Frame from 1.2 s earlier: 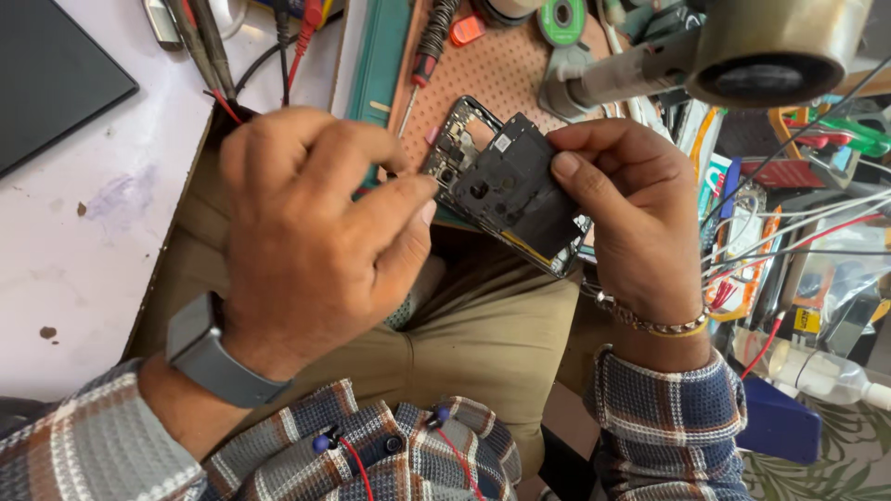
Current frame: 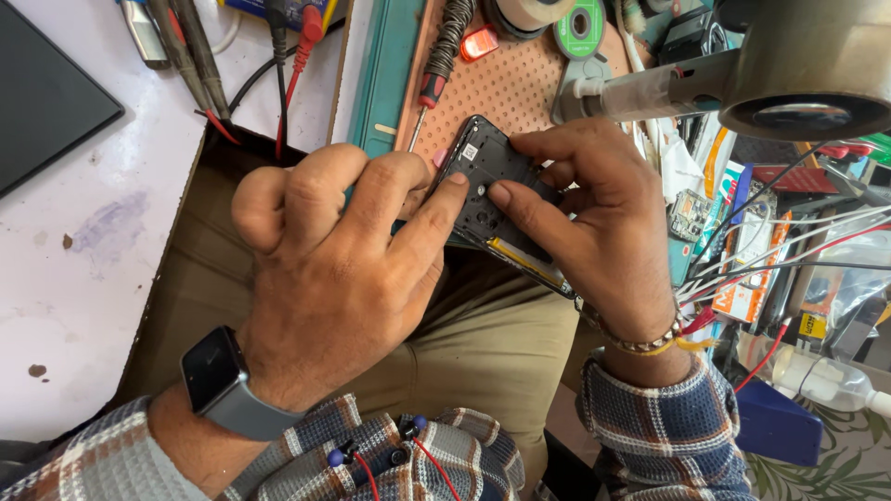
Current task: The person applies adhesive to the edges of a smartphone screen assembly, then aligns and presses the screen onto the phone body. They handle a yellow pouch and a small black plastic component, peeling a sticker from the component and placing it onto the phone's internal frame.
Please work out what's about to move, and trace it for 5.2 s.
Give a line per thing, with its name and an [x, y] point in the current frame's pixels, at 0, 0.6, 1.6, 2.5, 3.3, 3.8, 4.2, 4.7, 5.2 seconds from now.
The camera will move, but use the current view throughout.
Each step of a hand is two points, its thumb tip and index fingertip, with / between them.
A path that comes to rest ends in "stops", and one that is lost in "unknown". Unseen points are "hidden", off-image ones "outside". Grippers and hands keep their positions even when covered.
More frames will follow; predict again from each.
left hand: [439, 223]/[453, 182] [432, 218]/[436, 183] [438, 204]/[432, 187] [442, 205]/[441, 191] [442, 208]/[460, 166] [462, 210]/[467, 161] [455, 210]/[465, 163] stops
right hand: [497, 191]/[521, 146] [491, 219]/[505, 151] [497, 237]/[497, 141] [485, 235]/[502, 146] [524, 196]/[493, 149] [535, 192]/[532, 171] [528, 188]/[525, 166] [515, 149]/[514, 141] [510, 148]/[510, 135]

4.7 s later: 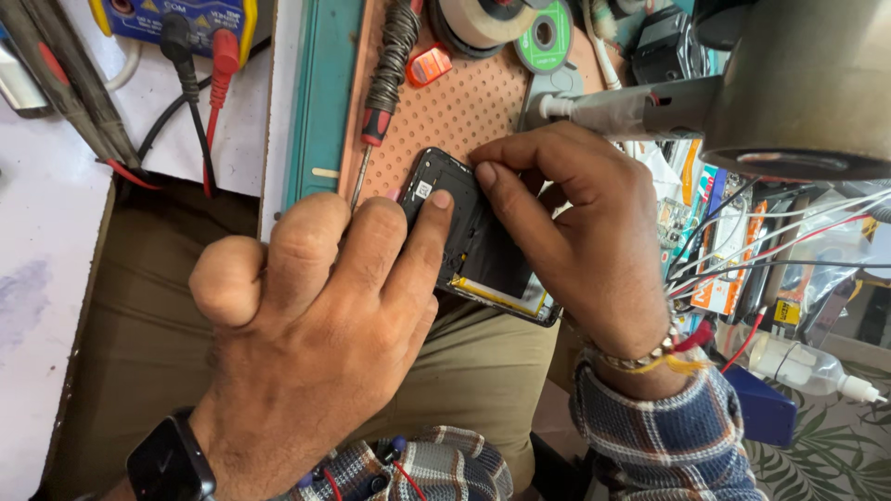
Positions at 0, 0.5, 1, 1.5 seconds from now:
black plastic phone cover plate: [459, 224] [459, 223] [465, 222] [399, 286]
right hand: [492, 174]/[490, 163] [485, 175]/[485, 160] [488, 171]/[489, 157] [439, 325]/[430, 278]

